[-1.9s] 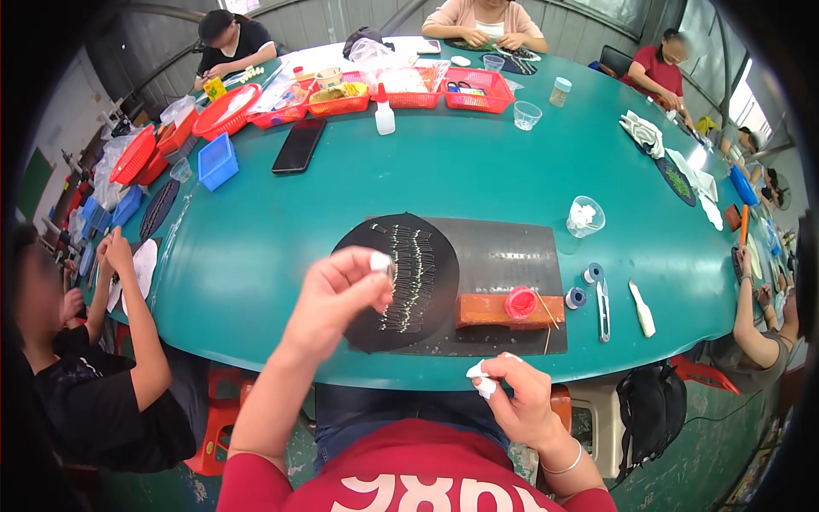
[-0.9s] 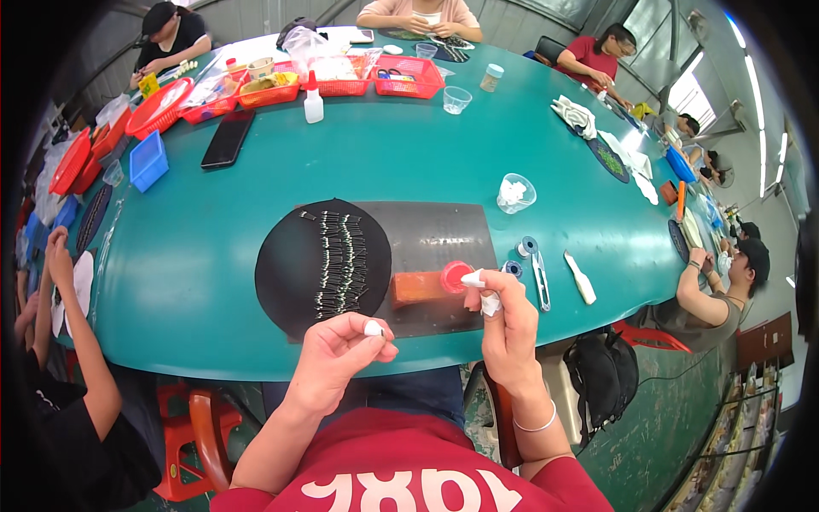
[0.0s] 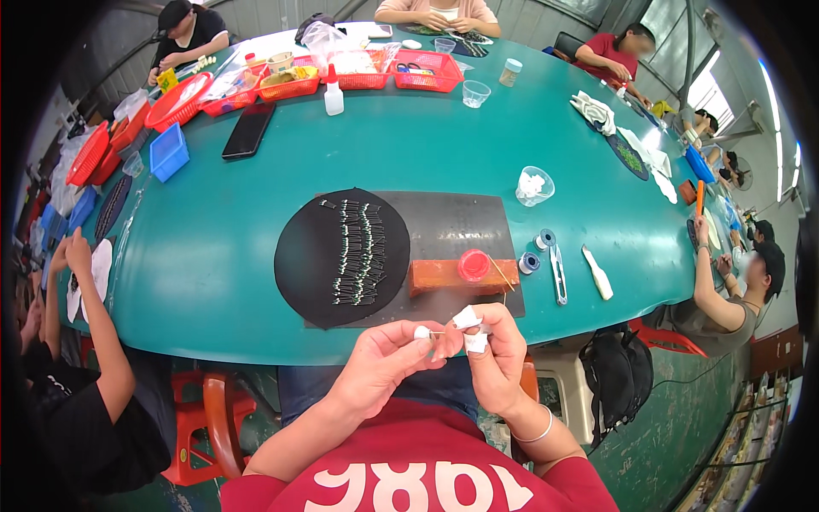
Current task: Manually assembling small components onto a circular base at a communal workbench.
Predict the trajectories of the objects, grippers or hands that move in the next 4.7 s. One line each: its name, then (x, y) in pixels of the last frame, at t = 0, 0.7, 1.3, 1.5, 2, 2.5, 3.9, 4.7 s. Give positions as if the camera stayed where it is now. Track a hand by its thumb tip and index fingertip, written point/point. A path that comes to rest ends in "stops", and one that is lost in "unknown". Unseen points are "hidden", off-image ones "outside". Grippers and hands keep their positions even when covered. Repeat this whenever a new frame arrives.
small dark wire component with pale green tip: (435, 334) (434, 344) (435, 343) (433, 352) (428, 355) (345, 307) hidden hidden
small dark wire component with pale green tip: (329, 205) (329, 205) (329, 205) (329, 205) (329, 205) (329, 205) (337, 215) (397, 316)
left hand: (424, 337)/(441, 333) (427, 349)/(433, 346) (428, 352)/(427, 331) (429, 361)/(429, 350) (419, 364)/(423, 355) (336, 312)/(330, 304) (330, 218)/(334, 215) (393, 319)/(397, 315)
right hand: (470, 337)/(458, 319) (466, 333)/(463, 318) (449, 347)/(448, 339) (441, 352)/(450, 348) (441, 350)/(443, 343) (438, 347)/(438, 336) (440, 349)/(442, 338) (507, 286)/(494, 264)

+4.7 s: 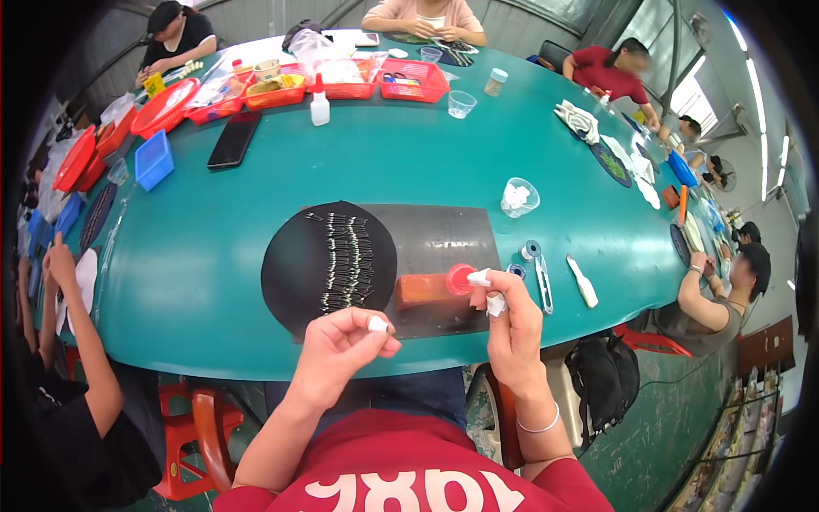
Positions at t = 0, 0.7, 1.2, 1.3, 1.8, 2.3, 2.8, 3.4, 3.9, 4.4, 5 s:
small dark wire component with pale green tip: (388, 330) (429, 344) (427, 345) (427, 344) (424, 361) (424, 354) (419, 358) (335, 327) hidden hidden hidden
small dark wire component with pale green tip: hidden hidden hidden hidden hidden hidden hidden (316, 218) (316, 218) (320, 220) (357, 312)
left hand: (383, 333)/(388, 329) (418, 345)/(433, 343) (417, 350)/(432, 340) (417, 350)/(432, 340) (422, 366)/(427, 363) (419, 364)/(415, 346) (409, 366)/(410, 357) (326, 331)/(320, 325) (296, 247)/(293, 239) (309, 223)/(309, 216) (350, 315)/(356, 314)
right hand: (496, 298)/(483, 278) (468, 349)/(460, 328) (461, 346)/(450, 325) (459, 348)/(448, 328) (442, 352)/(437, 345) (435, 356)/(440, 352) (433, 351)/(436, 343) (423, 366)/(422, 353) (424, 369)/(424, 358) (426, 369)/(427, 357) (441, 351)/(441, 338)

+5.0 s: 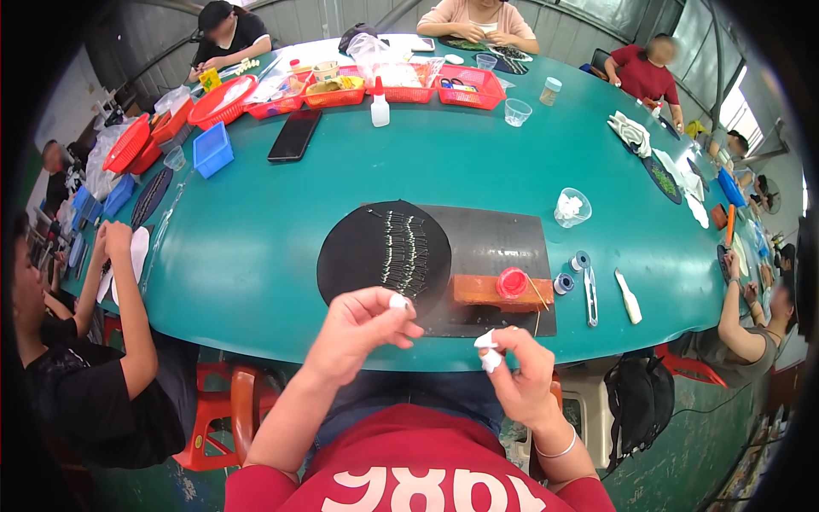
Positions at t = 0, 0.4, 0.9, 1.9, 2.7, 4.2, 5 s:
small dark wire component with pale green tip: (408, 307) (428, 321) (456, 346) (469, 345) (460, 366) (381, 319) hidden
left hand: (401, 309)/(407, 309) (422, 324)/(427, 323) (448, 349)/(453, 344) (460, 347)/(473, 345) (457, 370)/(462, 364) (368, 321)/(365, 314) (366, 217)/(366, 209)
right hand: (485, 352)/(486, 340) (535, 312)/(530, 292) (536, 303)/(525, 284) (500, 352)/(492, 332) (476, 359)/(474, 350) (467, 362)/(467, 349) (468, 372)/(473, 359)

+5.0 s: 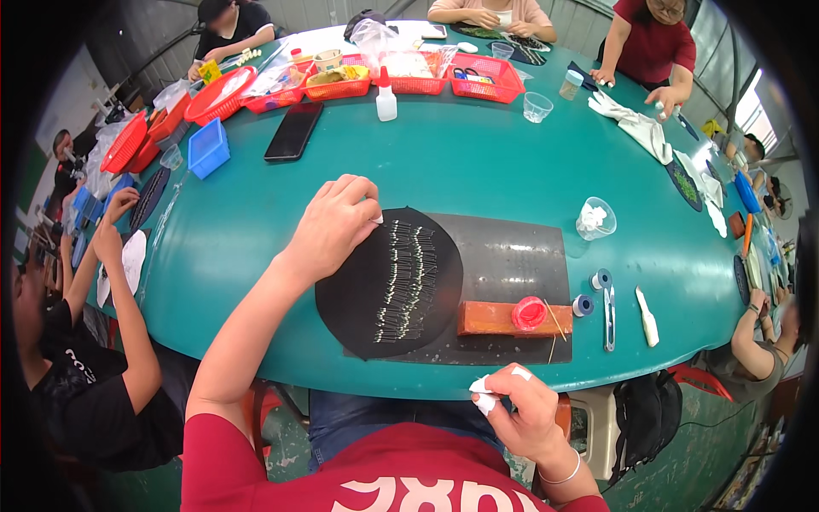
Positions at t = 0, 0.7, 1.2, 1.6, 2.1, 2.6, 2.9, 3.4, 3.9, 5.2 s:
small dark wire component with pale green tip: (380, 223) (356, 277) (449, 353) (464, 371) (480, 384) (485, 372) (484, 371) (468, 393) (467, 383) (394, 295)
left hand: (370, 223)/(370, 215) (349, 280)/(351, 278) (439, 351)/(445, 344) (453, 370)/(459, 365) (470, 386)/(475, 381) (472, 378)/(487, 370) (471, 379)/(485, 369) (464, 397)/(471, 389) (458, 386)/(458, 367) (386, 300)/(382, 292)
right hand: (476, 397)/(482, 386) (462, 396)/(467, 384) (542, 350)/(540, 336) (561, 328)/(554, 310) (557, 339)/(551, 321) (518, 382)/(507, 365) (518, 379)/(508, 365) (481, 387)/(486, 377) (481, 391)/(491, 384) (482, 393)/(489, 384)

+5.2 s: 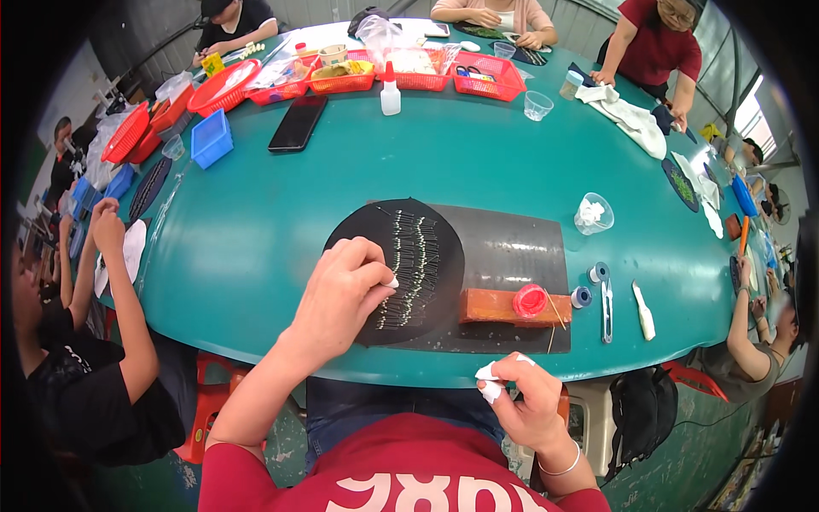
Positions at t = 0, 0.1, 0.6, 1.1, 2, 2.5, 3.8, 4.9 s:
small dark wire component with pale green tip: (385, 214) (385, 214) (386, 209) (372, 211) (444, 340) (480, 377) (489, 382) (490, 388)
left hand: (387, 290)/(382, 282) (377, 270)/(372, 261) (373, 212)/(372, 206) (356, 210)/(359, 206) (439, 338)/(445, 338) (469, 378)/(477, 373) (478, 382)/(488, 382) unknown
right hand: (481, 384)/(488, 374) (480, 381)/(487, 373) (473, 384)/(480, 371) (468, 385)/(473, 373) (557, 322)/(551, 299) (553, 329)/(546, 304) (513, 362)/(523, 345) (499, 376)/(502, 368)

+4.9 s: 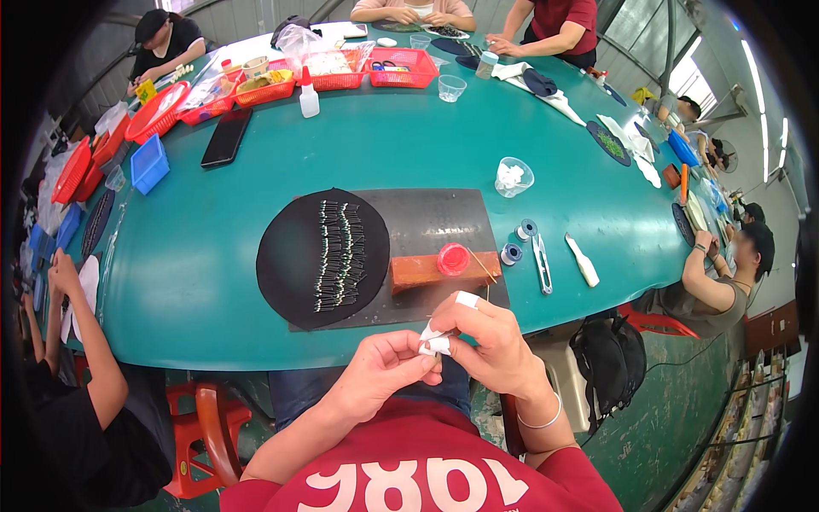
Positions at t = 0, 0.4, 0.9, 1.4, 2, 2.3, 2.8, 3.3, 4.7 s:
small dark wire component with pale green tip: (431, 351) (422, 344) (411, 355) (408, 358) (330, 222) (327, 229) hidden hidden hidden
right hand: (441, 340)/(441, 330) (441, 340)/(441, 324) (423, 356)/(429, 350) (417, 363)/(421, 348) (429, 359)/(434, 346) (426, 360)/(433, 344) (422, 359)/(427, 345) (446, 347)/(442, 341) (436, 282)/(429, 278)

